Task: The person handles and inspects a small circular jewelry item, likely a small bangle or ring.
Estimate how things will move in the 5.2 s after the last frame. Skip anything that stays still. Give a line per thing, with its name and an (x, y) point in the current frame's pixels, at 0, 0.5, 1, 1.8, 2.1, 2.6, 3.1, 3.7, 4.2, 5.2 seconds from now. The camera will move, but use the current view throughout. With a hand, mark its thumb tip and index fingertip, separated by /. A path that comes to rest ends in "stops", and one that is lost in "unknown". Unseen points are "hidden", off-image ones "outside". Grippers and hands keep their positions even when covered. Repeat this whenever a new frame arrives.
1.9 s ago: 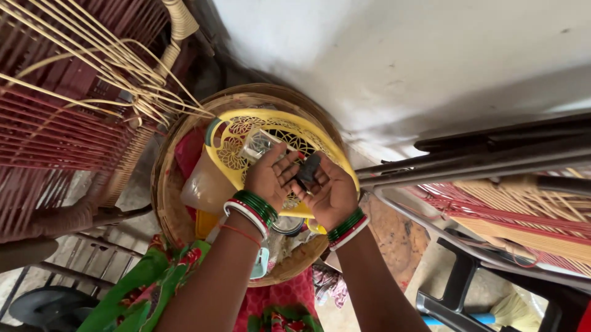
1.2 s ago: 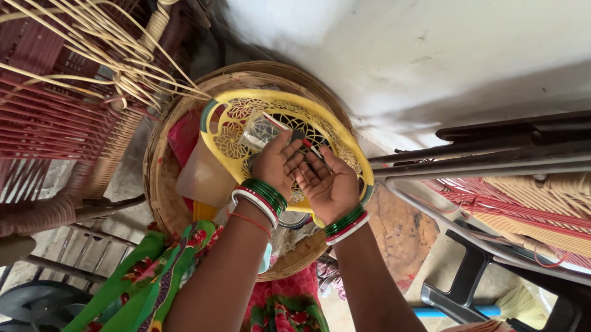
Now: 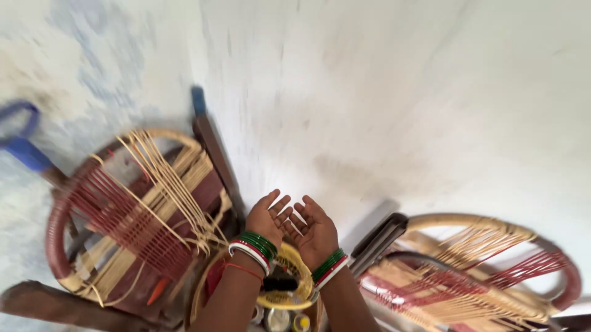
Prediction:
left hand: (271, 194)/(279, 191) outside outside outside outside outside outside outside unknown
right hand: (310, 206)/(304, 198) (450, 11)/(422, 5) outside outside outside outside outside unknown

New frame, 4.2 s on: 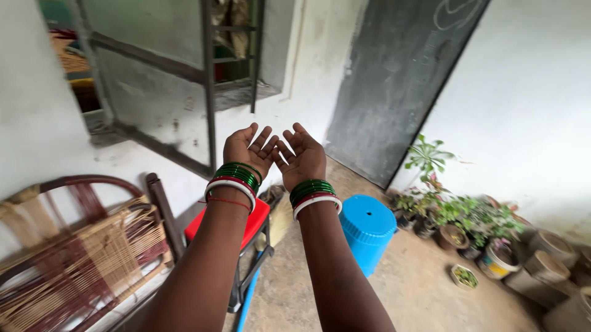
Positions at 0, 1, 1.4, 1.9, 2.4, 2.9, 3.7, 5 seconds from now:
left hand: (250, 128)/(257, 125) (325, 137)/(334, 136) (338, 146)/(346, 146) (363, 162)/(374, 162) (392, 177)/(405, 177) (456, 193)/(470, 193) outside outside
right hand: (300, 135)/(296, 125) (373, 155)/(374, 144) (383, 167)/(385, 157) (411, 192)/(417, 181) (445, 213)/(451, 200) (521, 234)/(525, 220) outside outside

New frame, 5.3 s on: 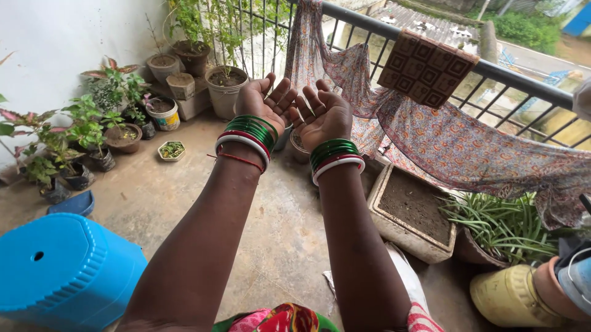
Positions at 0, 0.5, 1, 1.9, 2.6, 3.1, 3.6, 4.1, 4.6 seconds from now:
left hand: (265, 82)/(273, 74) (272, 78)/(281, 72) (306, 60)/(314, 54) (358, 48)/(364, 45) (358, 50)/(367, 50) (373, 50)/(380, 49) (387, 52)/(393, 53) (398, 46)/(404, 50) (402, 54)/(411, 65)
right hand: (322, 94)/(320, 81) (325, 94)/(325, 81) (356, 73)/(353, 63) (396, 64)/(398, 56) (388, 70)/(393, 64) (403, 64)/(406, 58) (414, 67)/(418, 61) (417, 63)/(423, 60) (423, 88)/(433, 89)

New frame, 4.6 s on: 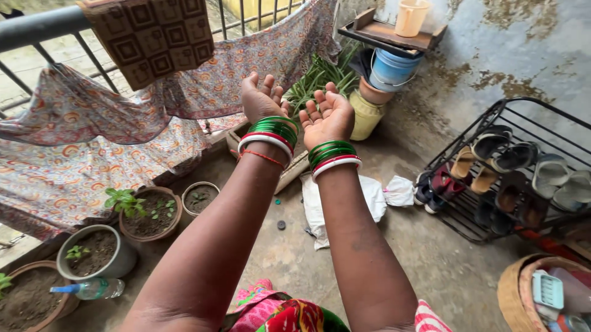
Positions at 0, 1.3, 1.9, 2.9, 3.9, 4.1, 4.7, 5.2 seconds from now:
left hand: (250, 74)/(256, 73) (299, 81)/(292, 74) (246, 99)/(243, 95) (228, 171)/(229, 166) (244, 201)/(245, 194) (240, 203)/(242, 198) (244, 208)/(248, 205) (247, 214)/(250, 215)
right hand: (331, 93)/(329, 83) (370, 97)/(358, 90) (306, 117)/(299, 109) (261, 177)/(258, 171) (266, 202)/(262, 195) (262, 205)/(258, 198) (259, 210)/(257, 205) (260, 215)/(258, 211)

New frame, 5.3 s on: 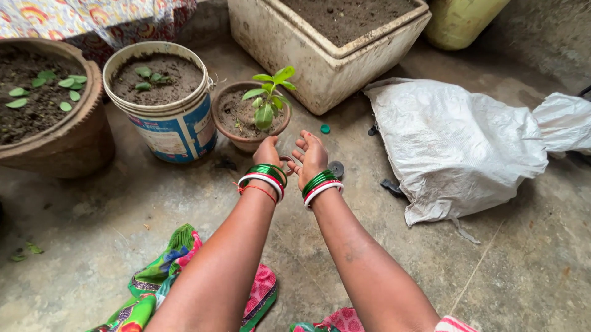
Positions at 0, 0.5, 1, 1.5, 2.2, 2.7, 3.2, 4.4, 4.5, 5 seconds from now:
small reddish-brown ring bangle: (284, 166) (284, 166) (285, 169) (288, 168) (291, 166) (315, 143) (334, 126) (345, 92) stops
left hand: (274, 136)/(276, 142) (271, 149)/(271, 150) (272, 160)/(265, 155) (277, 169)/(275, 165) (279, 153)/(278, 154) (293, 121)/(295, 117) (309, 90)/(311, 90) (316, 73)/(306, 60) (317, 74)/(304, 61) (316, 75)/(302, 64)
right hand: (308, 134)/(303, 131) (293, 154)/(296, 146) (288, 170)/(296, 159) (281, 175)/(278, 164) (297, 161)/(301, 154) (322, 139)/(325, 129) (329, 120)/(330, 107) (348, 74)/(344, 59) (346, 75)/(343, 60) (346, 77)/(341, 63)

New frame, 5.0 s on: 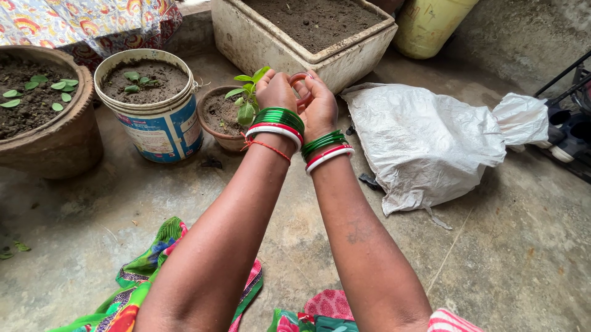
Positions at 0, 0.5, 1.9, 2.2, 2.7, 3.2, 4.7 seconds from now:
small reddish-brown ring bangle: (301, 89) (298, 96) (302, 148) (314, 152) (320, 125) (324, 102) hidden
left hand: (284, 76)/(272, 67) (278, 84)/(263, 76) (290, 138)/(284, 132) (301, 143)/(300, 138) (304, 113)/(309, 114) unknown
right hand: (311, 78)/(307, 66) (311, 85)/(308, 77) (311, 139)/(308, 132) (326, 144)/(321, 138) (333, 119)/(324, 112) (336, 102)/(333, 103) unknown

